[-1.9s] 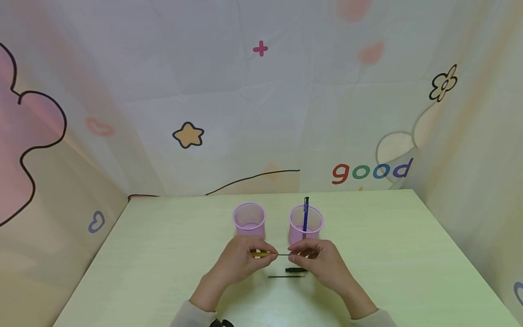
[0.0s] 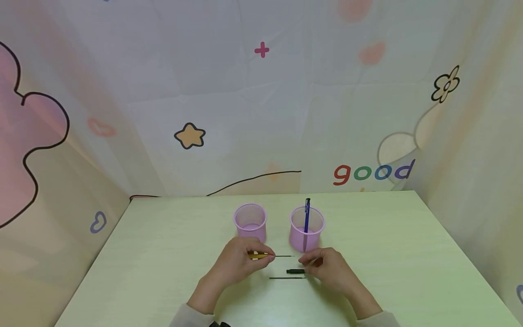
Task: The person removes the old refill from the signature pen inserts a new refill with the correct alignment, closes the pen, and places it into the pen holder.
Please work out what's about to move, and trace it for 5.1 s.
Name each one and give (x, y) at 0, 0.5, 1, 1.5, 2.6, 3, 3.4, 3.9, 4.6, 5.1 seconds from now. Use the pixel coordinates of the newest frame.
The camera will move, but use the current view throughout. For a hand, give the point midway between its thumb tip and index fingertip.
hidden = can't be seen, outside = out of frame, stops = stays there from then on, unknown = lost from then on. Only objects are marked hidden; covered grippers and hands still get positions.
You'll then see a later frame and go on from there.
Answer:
black pen grip section: (297, 272) (296, 271) (296, 271) (296, 270) (300, 261) (300, 258) (301, 255) stops
right hand: (302, 260) (301, 264) (300, 265) (301, 265) (304, 255) (304, 253) stops

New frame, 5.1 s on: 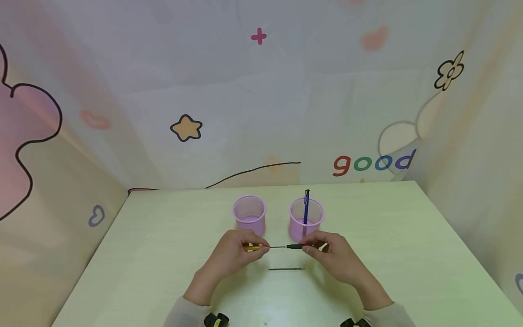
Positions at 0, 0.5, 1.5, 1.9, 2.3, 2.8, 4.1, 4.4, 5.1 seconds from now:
black pen grip section: (297, 246) (294, 246) (291, 247) (289, 248) (288, 248) (286, 248) stops
right hand: (301, 242) (299, 242) (296, 243) (295, 243) (294, 243) (291, 244) stops

